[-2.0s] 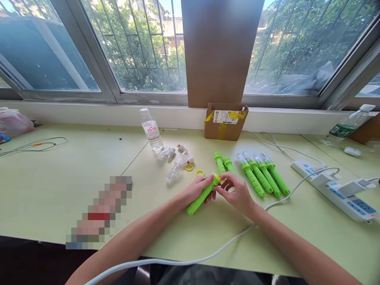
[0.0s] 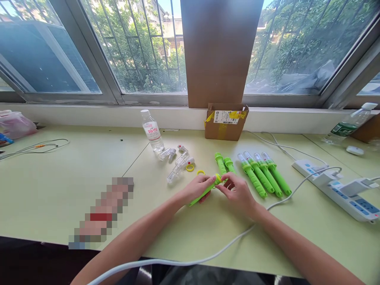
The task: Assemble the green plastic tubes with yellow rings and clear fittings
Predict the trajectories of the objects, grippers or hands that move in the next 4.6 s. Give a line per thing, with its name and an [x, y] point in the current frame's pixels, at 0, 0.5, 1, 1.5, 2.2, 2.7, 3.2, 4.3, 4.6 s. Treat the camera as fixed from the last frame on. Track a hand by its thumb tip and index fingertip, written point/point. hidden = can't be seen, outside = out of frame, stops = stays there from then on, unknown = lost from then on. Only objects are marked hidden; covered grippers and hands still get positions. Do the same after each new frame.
left hand: [217, 176]/[217, 189] [216, 176]/[216, 189] [214, 175]/[212, 188] [213, 175]/[209, 193] [213, 175]/[209, 193] [213, 175]/[209, 194] [214, 176]/[211, 191] [214, 176]/[213, 192] [221, 186]/[216, 184]

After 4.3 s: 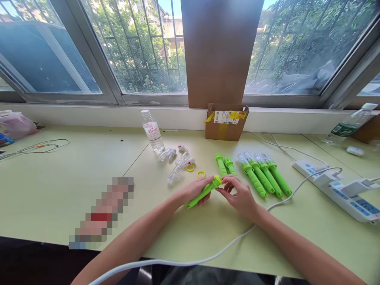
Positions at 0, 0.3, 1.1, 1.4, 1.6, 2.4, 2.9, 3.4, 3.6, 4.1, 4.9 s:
green plastic tube: [204, 193] [204, 191] [207, 186] [206, 186] [206, 186] [206, 188] [205, 189] stops
left hand: [215, 177]/[213, 192] [221, 186]/[216, 184] [218, 180]/[211, 186] [217, 181]/[211, 188] [217, 181]/[211, 188] [216, 178]/[212, 189] [214, 175]/[211, 191] [213, 174]/[213, 192] [213, 174]/[213, 192] [221, 185]/[217, 192] [219, 183]/[215, 192]

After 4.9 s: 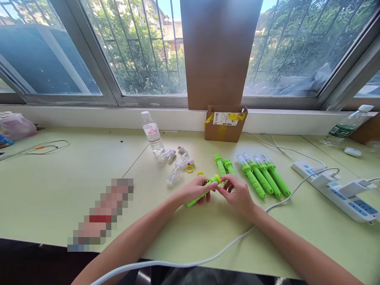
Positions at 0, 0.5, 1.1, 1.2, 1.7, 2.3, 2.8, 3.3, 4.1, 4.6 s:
left hand: [219, 184]/[215, 193] [215, 179]/[214, 193] [214, 177]/[209, 193] [214, 177]/[209, 193] [212, 177]/[208, 194] [218, 195]/[206, 188] [215, 188]/[206, 190] [216, 190]/[206, 192] [216, 190]/[212, 193] [216, 189]/[212, 194]

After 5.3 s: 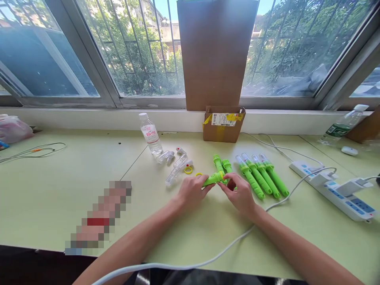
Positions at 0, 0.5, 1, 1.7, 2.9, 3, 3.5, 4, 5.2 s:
left hand: [213, 185]/[207, 184] [214, 186]/[207, 187] [215, 185]/[206, 191] [214, 183]/[206, 190] [214, 183]/[211, 191] [215, 183]/[212, 191] [214, 186]/[210, 183] [215, 184]/[210, 184] [211, 184]/[207, 181]

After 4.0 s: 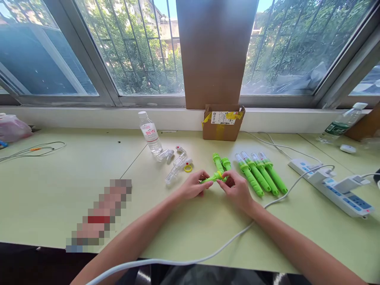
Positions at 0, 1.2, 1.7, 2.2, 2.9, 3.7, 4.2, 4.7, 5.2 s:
left hand: [215, 182]/[209, 181] [210, 182]/[206, 179] [213, 183]/[206, 182] [213, 182]/[206, 183] [213, 181]/[203, 186] [215, 184]/[210, 184] [214, 182]/[208, 186] [214, 183]/[208, 191] [213, 187]/[206, 183]

